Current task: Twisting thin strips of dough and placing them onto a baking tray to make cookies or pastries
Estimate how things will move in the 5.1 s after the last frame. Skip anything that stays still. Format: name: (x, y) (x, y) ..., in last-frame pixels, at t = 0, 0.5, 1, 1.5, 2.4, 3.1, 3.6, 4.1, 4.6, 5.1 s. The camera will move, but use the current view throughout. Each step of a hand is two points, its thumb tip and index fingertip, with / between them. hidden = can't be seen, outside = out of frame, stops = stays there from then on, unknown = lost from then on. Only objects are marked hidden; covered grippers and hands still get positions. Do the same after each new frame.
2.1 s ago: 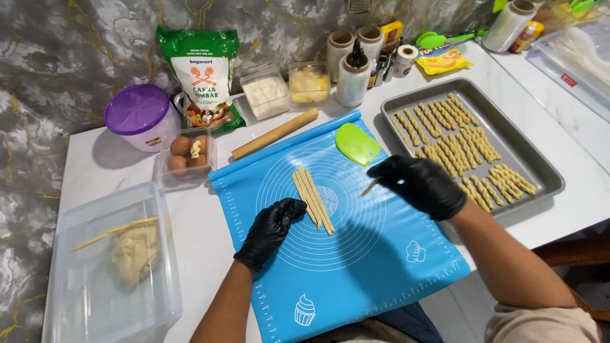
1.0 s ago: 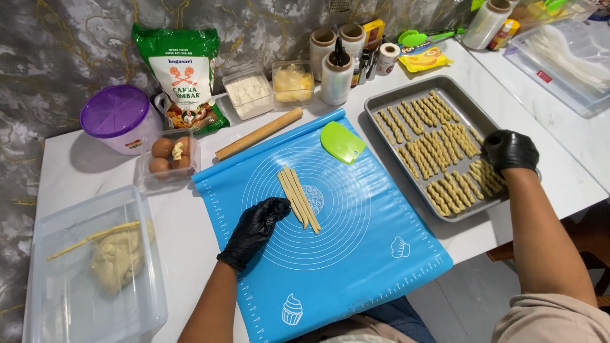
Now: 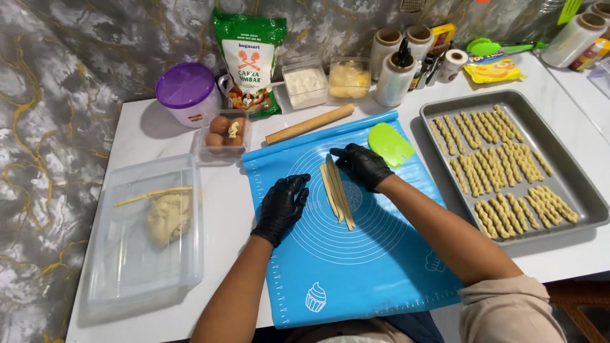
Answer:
thin dough strip: (340, 192) (340, 192) (340, 192) (340, 192) (370, 216) (347, 268) (348, 268) (332, 267) (318, 264) (286, 256)
left hand: (306, 190)/(310, 177) (308, 194)/(310, 178) (307, 195)/(310, 179) (306, 194)/(311, 176) (365, 242)/(370, 234) (326, 271)/(327, 263) (339, 300)/(335, 259) (326, 320)/(327, 289) (324, 313)/(324, 289) (315, 314)/(316, 293)
right hand: (336, 165)/(333, 158) (327, 162)/(326, 158) (327, 161)/(325, 157) (333, 163)/(322, 151) (383, 204)/(375, 171) (374, 255)/(369, 246) (372, 306)/(365, 266) (341, 273)/(325, 237) (294, 249)/(274, 221) (257, 236)/(237, 206)

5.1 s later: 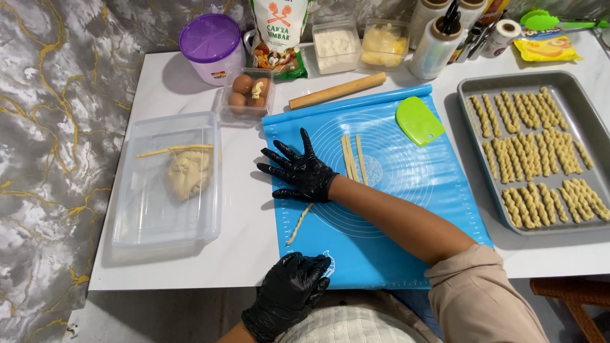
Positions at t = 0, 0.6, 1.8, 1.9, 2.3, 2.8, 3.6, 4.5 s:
thin dough strip: (300, 221) (310, 199) (314, 208) (315, 208) (317, 213) (326, 217) (336, 229) (333, 223)
left hand: (326, 277)/(329, 258) (273, 186)/(277, 178) (322, 189)/(342, 171) (318, 193)/(342, 182) (310, 197)/(327, 181) (312, 196)/(307, 203) (324, 244)/(332, 216) (305, 256)/(309, 232)
right hand: (274, 197)/(257, 166) (290, 260)/(273, 230) (295, 274)/(285, 243) (296, 277)/(289, 242) (320, 270)/(311, 250) (349, 242)/(348, 237) (342, 280)/(339, 241) (357, 228)/(351, 197)

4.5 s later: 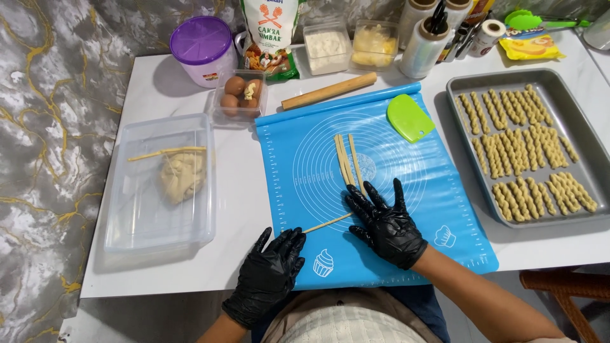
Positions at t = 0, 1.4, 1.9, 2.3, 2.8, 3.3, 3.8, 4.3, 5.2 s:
thin dough strip: (327, 224) (311, 221) (308, 184) (305, 183) (294, 185) (283, 175) (285, 159) (288, 156) (336, 139)
left hand: (299, 257)/(303, 233) (288, 229)/(288, 216) (298, 215)/(294, 190) (310, 228)/(300, 196) (305, 236)/(296, 208) (296, 235)/(292, 213) (274, 197)/(280, 188) (275, 180)/(272, 173) (317, 147)/(321, 132)
right hand: (350, 228)/(344, 197) (333, 209)/(332, 213) (326, 182)/(317, 163) (314, 189)/(307, 161) (290, 167)/(279, 142) (269, 156)/(258, 130) (300, 132)/(288, 122) (303, 140)/(304, 134) (316, 141)/(319, 138)

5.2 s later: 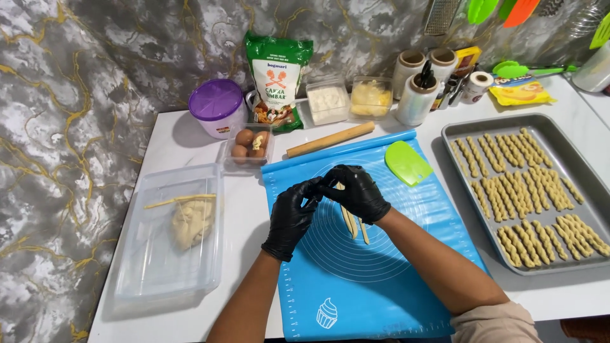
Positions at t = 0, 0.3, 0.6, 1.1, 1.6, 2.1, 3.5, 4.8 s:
thin dough strip: (335, 187) (319, 198) (320, 196) stops
left hand: (317, 194)/(320, 180) (315, 191)/(315, 182) (314, 191)/(317, 183) (321, 195)/(322, 187) (321, 196)/(320, 188) (317, 195)/(316, 194) (316, 194)/(319, 208) (314, 193)/(318, 209)
right hand: (316, 188)/(320, 185) (320, 176)/(313, 176) (329, 192)/(325, 193) (336, 192)/(333, 190) (332, 198)/(328, 187) (330, 196)/(324, 183) (334, 196)/(327, 186) (330, 191)/(325, 179)

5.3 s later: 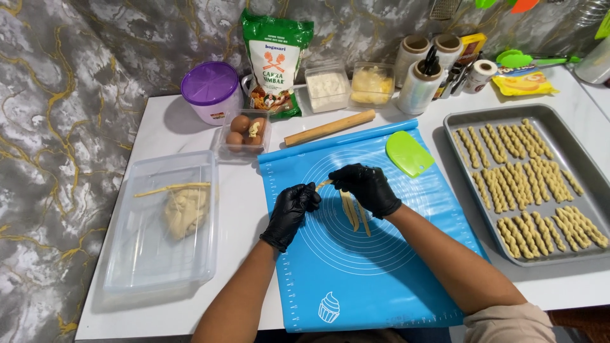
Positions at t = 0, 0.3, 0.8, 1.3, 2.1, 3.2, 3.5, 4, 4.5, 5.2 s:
thin dough strip: (324, 184) (330, 185) (421, 175) (598, 193) (601, 219) stops
left hand: (314, 183)/(320, 199) (312, 184)/(325, 198) (311, 185)/(324, 187) (311, 191)/(322, 186) (305, 189)/(303, 180) (286, 195)/(294, 176) (325, 201)/(332, 187) (323, 194)/(325, 180) (323, 195)/(326, 181) (322, 191)/(323, 176)
right hand: (335, 181)/(329, 176) (341, 178)/(335, 173) (430, 168)/(427, 162) outside/(609, 184) outside (355, 179)/(354, 172) (352, 179)/(352, 172) (345, 188)/(335, 182) (338, 180)/(333, 171) (345, 183)/(342, 180)

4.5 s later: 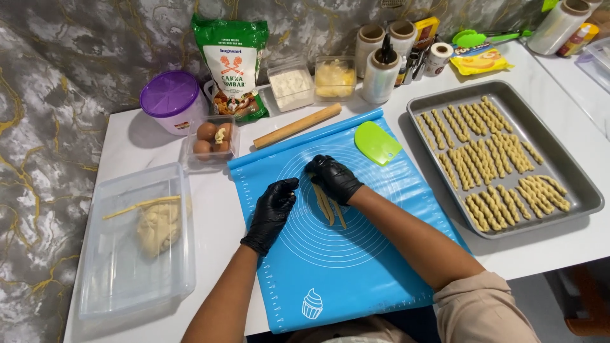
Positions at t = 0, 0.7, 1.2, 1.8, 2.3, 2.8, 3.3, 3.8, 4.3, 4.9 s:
bunch of dough strips: (327, 203) (326, 202) (324, 211) (312, 180) (301, 181) (247, 163) (162, 195) (123, 206) (126, 188) (323, 176)
long dough offcut: (141, 205) (141, 205) (141, 205) (141, 205) (141, 205) (141, 205) (168, 197) (130, 205) (132, 185) (325, 179)
left hand: (294, 194)/(295, 179) (292, 190)/(291, 175) (314, 182)/(318, 169) (304, 182)/(312, 183) (298, 182)/(300, 173) (239, 169)/(245, 157) (153, 201)/(157, 186) (114, 210)/(116, 200) (119, 187)/(120, 183) (276, 178)/(268, 150)
right hand: (309, 177)/(304, 168) (315, 179)/(312, 177) (320, 195)/(313, 190) (313, 170)/(306, 164) (306, 181)/(294, 170) (311, 169)/(302, 163) (309, 173)/(304, 167) (306, 173)/(303, 167) (306, 173)/(302, 168) (314, 153)/(311, 162)

